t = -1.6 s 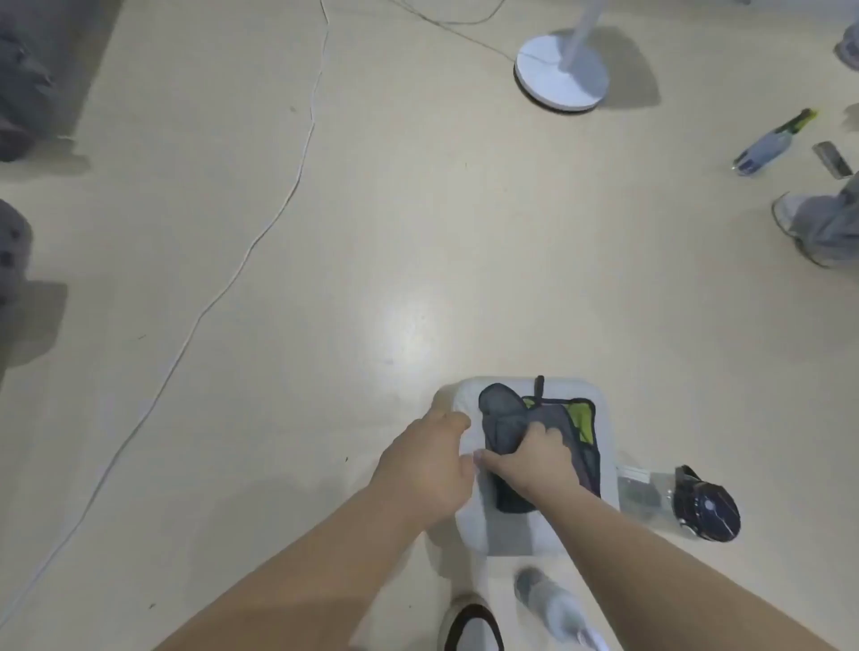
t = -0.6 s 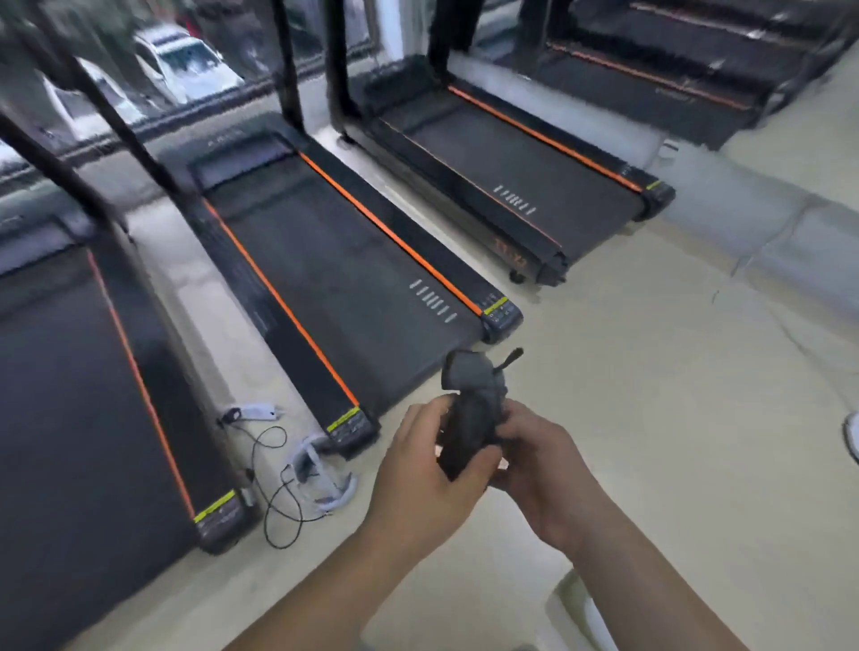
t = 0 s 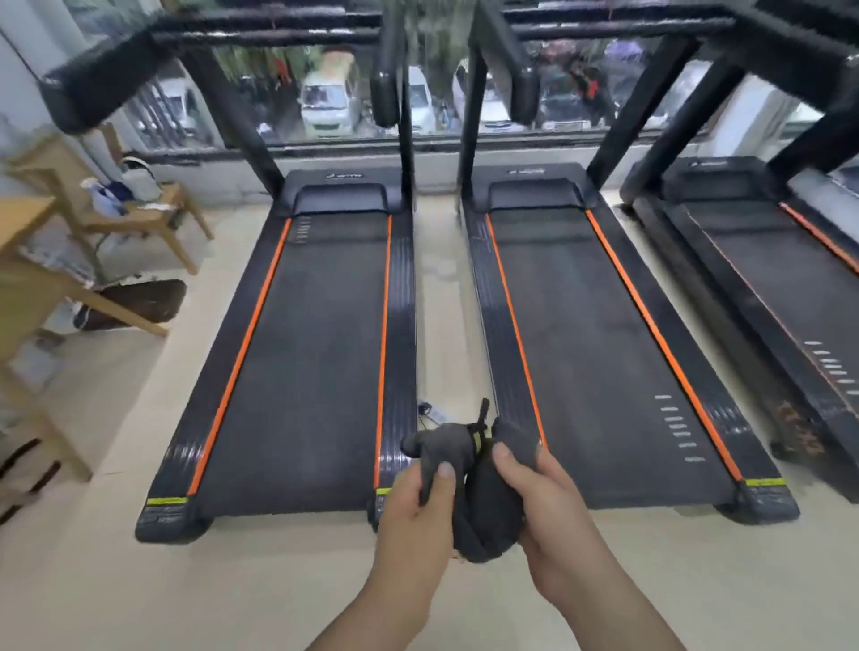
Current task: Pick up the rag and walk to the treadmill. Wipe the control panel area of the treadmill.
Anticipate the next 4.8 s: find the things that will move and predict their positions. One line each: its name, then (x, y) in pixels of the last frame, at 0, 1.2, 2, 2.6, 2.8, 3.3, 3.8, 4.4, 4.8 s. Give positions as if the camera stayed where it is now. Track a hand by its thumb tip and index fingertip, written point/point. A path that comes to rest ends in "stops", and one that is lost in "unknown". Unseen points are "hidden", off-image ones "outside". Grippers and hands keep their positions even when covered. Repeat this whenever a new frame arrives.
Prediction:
dark gray and green rag: (472, 486) (73, 197) (135, 23) outside outside outside outside (190, 9) outside
left hand: (450, 467)/(464, 461) (109, 201)/(104, 191) outside/(142, 16) outside outside outside (199, 2)/(204, 3) (194, 12)/(191, 17) outside/(196, 4)
right hand: (491, 452)/(485, 446) (56, 128)/(53, 183) outside/(143, 0) outside outside outside (205, 2)/outside outside (203, 5)/outside

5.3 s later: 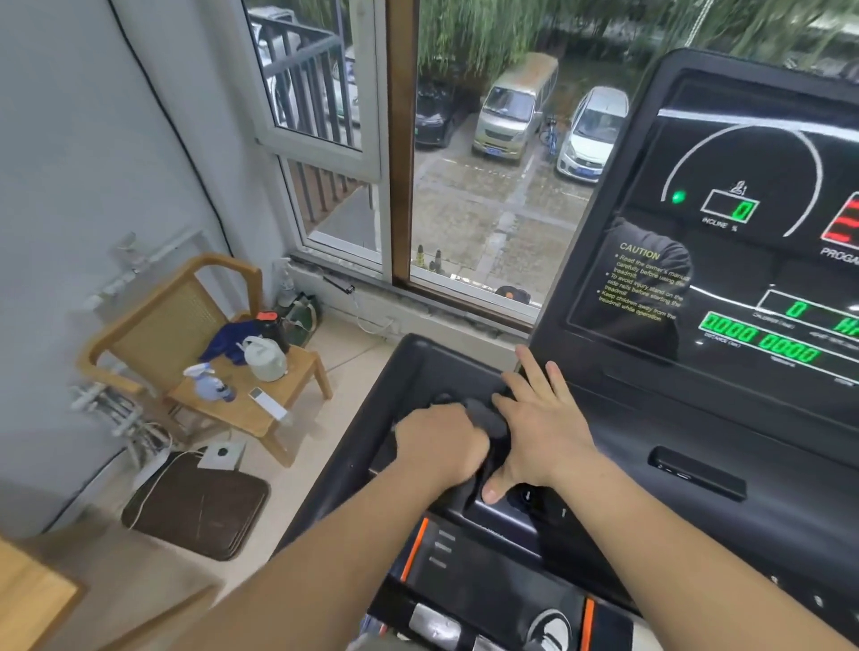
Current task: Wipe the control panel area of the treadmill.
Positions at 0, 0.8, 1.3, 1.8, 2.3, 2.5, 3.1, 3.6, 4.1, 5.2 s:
dark gray and green rag: (450, 432) (454, 435) (365, 336) (440, 424) (448, 433) (450, 430) (439, 425) (433, 444) (441, 371) (411, 435)
left hand: (473, 420)/(466, 427) (463, 413)/(460, 418) (382, 352)/(378, 347) (469, 460)/(459, 439) (459, 453)/(445, 430) (468, 434)/(453, 427) (458, 470)/(448, 451) (447, 482)/(441, 464) (456, 374)/(456, 346) (417, 487)/(420, 443)
right hand: (478, 495)/(494, 392) (478, 497)/(493, 392) (477, 494)/(491, 393) (477, 495)/(494, 394) (477, 498)/(493, 396) (480, 498)/(492, 396) (478, 496)/(494, 387) (476, 496)/(490, 379) (475, 493)/(503, 355) (460, 494)/(484, 383)

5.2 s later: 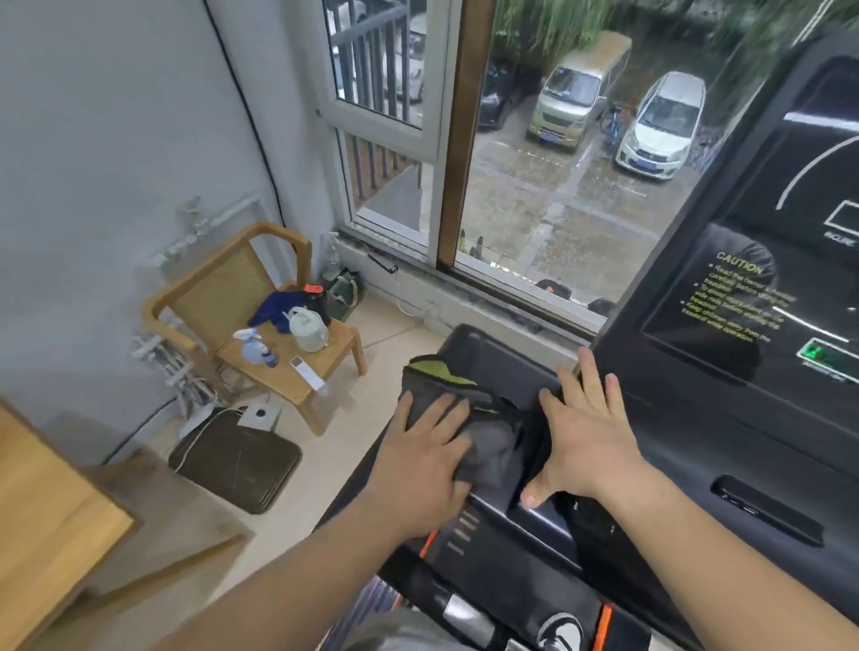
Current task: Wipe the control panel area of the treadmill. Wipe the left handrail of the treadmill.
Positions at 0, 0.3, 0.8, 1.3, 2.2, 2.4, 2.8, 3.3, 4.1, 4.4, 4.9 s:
dark gray and green rag: (459, 427) (425, 411) (432, 370) (457, 339) (413, 407) (418, 374) (386, 447) (490, 465) (488, 629) (311, 560) (360, 542)
left hand: (462, 480)/(466, 436) (420, 463)/(414, 451) (437, 398)/(420, 396) (462, 363)/(448, 352) (418, 440)/(406, 417) (425, 391)/(415, 384) (382, 493)/(368, 490) (526, 532)/(510, 484) (471, 577)/(471, 568) (314, 538)/(321, 533) (361, 582)/(365, 504)
right hand: (508, 494)/(539, 383) (471, 489)/(516, 374) (479, 492)/(510, 392) (477, 486)/(506, 365) (475, 482)/(506, 361) (475, 483)/(504, 363) (474, 481)/(509, 365) (542, 545)/(543, 487) (546, 633)/(536, 571) (477, 641)/(477, 563) (391, 620)/(422, 588)

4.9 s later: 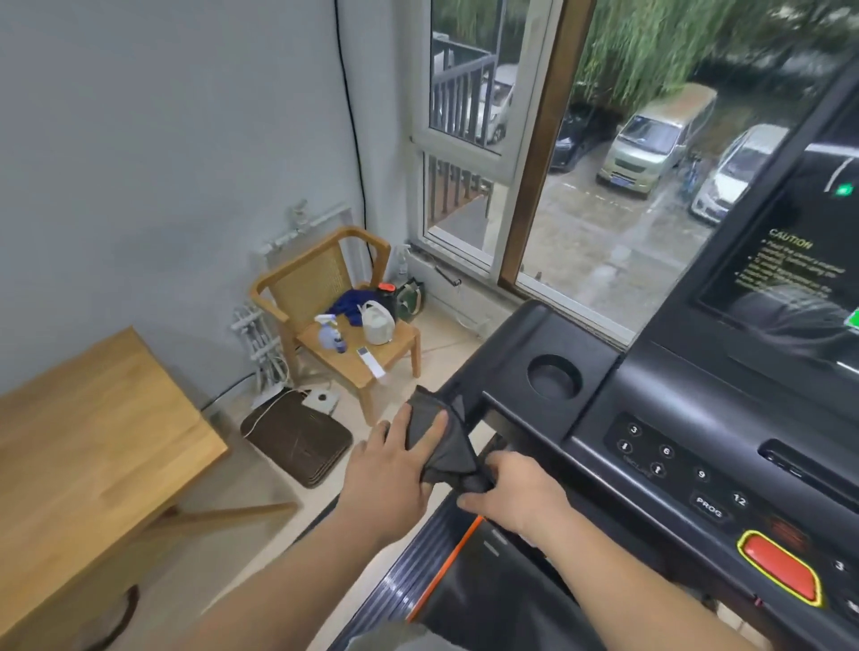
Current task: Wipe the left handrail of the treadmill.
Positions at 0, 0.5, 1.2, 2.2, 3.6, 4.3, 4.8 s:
dark gray and green rag: (436, 440) (427, 438) (458, 424) (490, 455) (296, 576) outside (404, 455)
left hand: (433, 474)/(444, 410) (415, 501)/(443, 436) (444, 478)/(465, 438) (494, 512)/(501, 478) outside/(335, 593) outside (423, 514)/(443, 466)
right hand: (458, 499)/(482, 489) (454, 493)/(480, 492) (529, 449)/(530, 421) (562, 517)/(557, 529) (395, 621)/(398, 580) (292, 553)/(302, 548) (459, 518)/(446, 500)

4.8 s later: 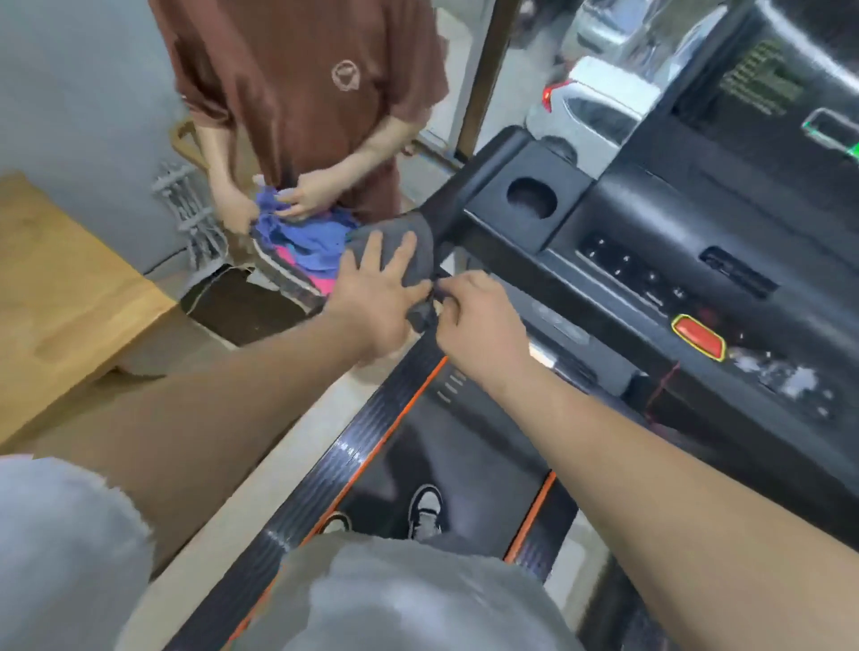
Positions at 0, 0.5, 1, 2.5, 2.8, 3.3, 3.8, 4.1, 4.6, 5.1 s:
dark gray and green rag: (392, 266) (449, 254) (445, 253) (327, 350) (218, 491) (279, 420) (205, 507) (154, 522) (165, 483) (213, 421)
left hand: (412, 318)/(429, 278) (441, 292)/(455, 276) (441, 296)/(463, 272) (229, 365)/(238, 344) (177, 391)/(195, 375) (181, 408)/(202, 400) (95, 501)/(116, 533) (141, 547)/(114, 539) (156, 497)/(137, 461) (233, 413)/(240, 398)
right hand: (453, 304)/(438, 296) (495, 306)/(489, 309) (494, 294)/(481, 289) (296, 332)/(354, 355) (190, 452)/(251, 482) (240, 387)/(302, 415) (192, 450)/(222, 458) (201, 447)/(191, 465) (188, 494)/(191, 470) (275, 391)/(258, 386)

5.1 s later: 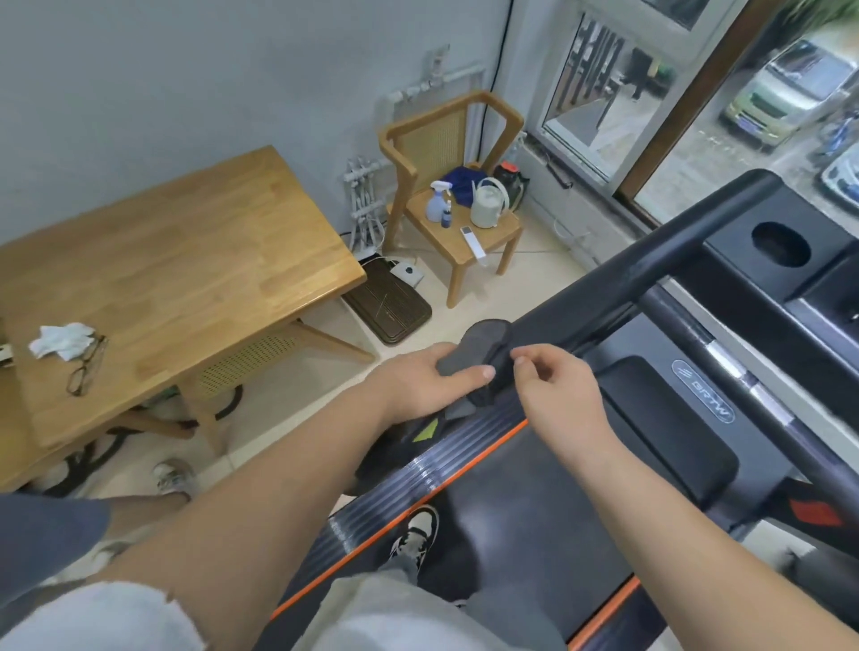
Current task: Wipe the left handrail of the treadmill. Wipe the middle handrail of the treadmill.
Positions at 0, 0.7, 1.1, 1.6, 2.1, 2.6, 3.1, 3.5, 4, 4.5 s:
dark gray and green rag: (459, 372) (519, 342) (584, 301) (618, 284) (751, 372) (723, 334) (710, 321) (806, 405) (781, 403) (721, 321)
left hand: (494, 367)/(472, 360) (526, 384)/(514, 324) (597, 338)/(627, 280) (615, 311)/(613, 272) (803, 403)/(773, 388) (764, 365)/(728, 360) (724, 337)/(701, 333) (836, 436)/(791, 419) (833, 419)/(785, 412) (751, 355)/(716, 354)
right hand: (525, 360)/(507, 352) (619, 347)/(603, 347) (727, 366)/(723, 341) (770, 400)/(782, 373) (812, 459)/(832, 457) (808, 464)/(829, 455) (807, 459)/(828, 449) (821, 465)/(851, 474) (810, 465)/(839, 464) (807, 461)/(832, 453)

